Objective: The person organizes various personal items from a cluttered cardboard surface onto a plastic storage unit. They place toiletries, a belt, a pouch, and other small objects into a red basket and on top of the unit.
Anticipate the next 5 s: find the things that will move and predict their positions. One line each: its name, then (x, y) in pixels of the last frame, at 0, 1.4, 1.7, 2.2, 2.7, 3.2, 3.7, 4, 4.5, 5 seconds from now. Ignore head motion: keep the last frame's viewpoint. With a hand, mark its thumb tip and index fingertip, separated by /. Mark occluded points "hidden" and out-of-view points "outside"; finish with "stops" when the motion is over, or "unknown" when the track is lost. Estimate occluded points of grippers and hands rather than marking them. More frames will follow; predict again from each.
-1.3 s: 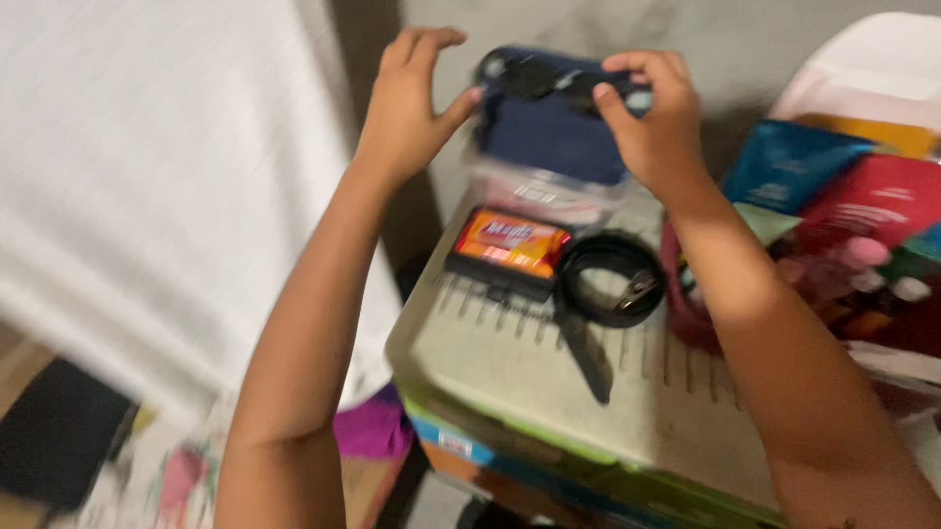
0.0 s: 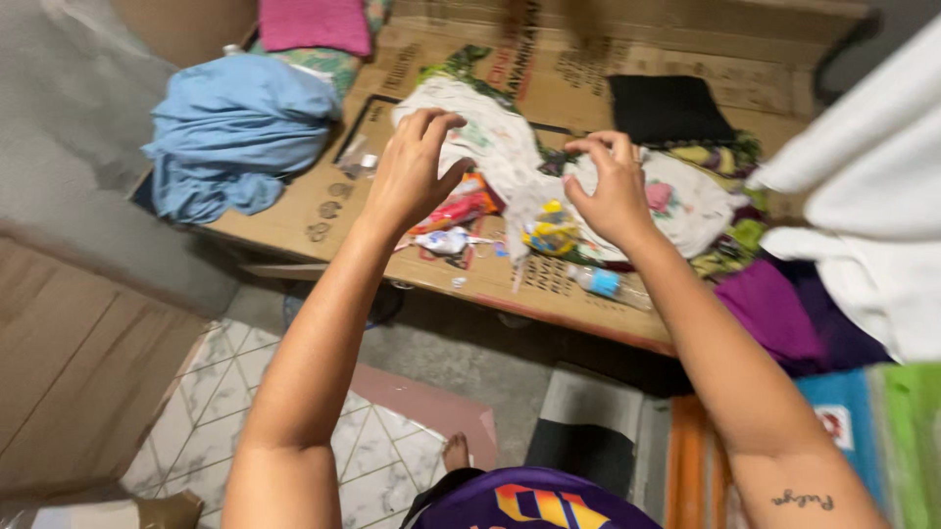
pink razor: hidden (404, 249) (396, 242) (480, 229) (684, 196) outside outside outside outside outside
left hand: (464, 166)/(460, 122) (398, 256)/(397, 253) (390, 249)/(387, 251) (417, 174)/(416, 169) (652, 187)/(658, 180) outside outside outside outside unknown
right hand: (568, 180)/(572, 150) (422, 250)/(409, 242) (406, 237)/(402, 237) (429, 169)/(428, 163) (693, 208)/(719, 187) outside outside outside outside unknown

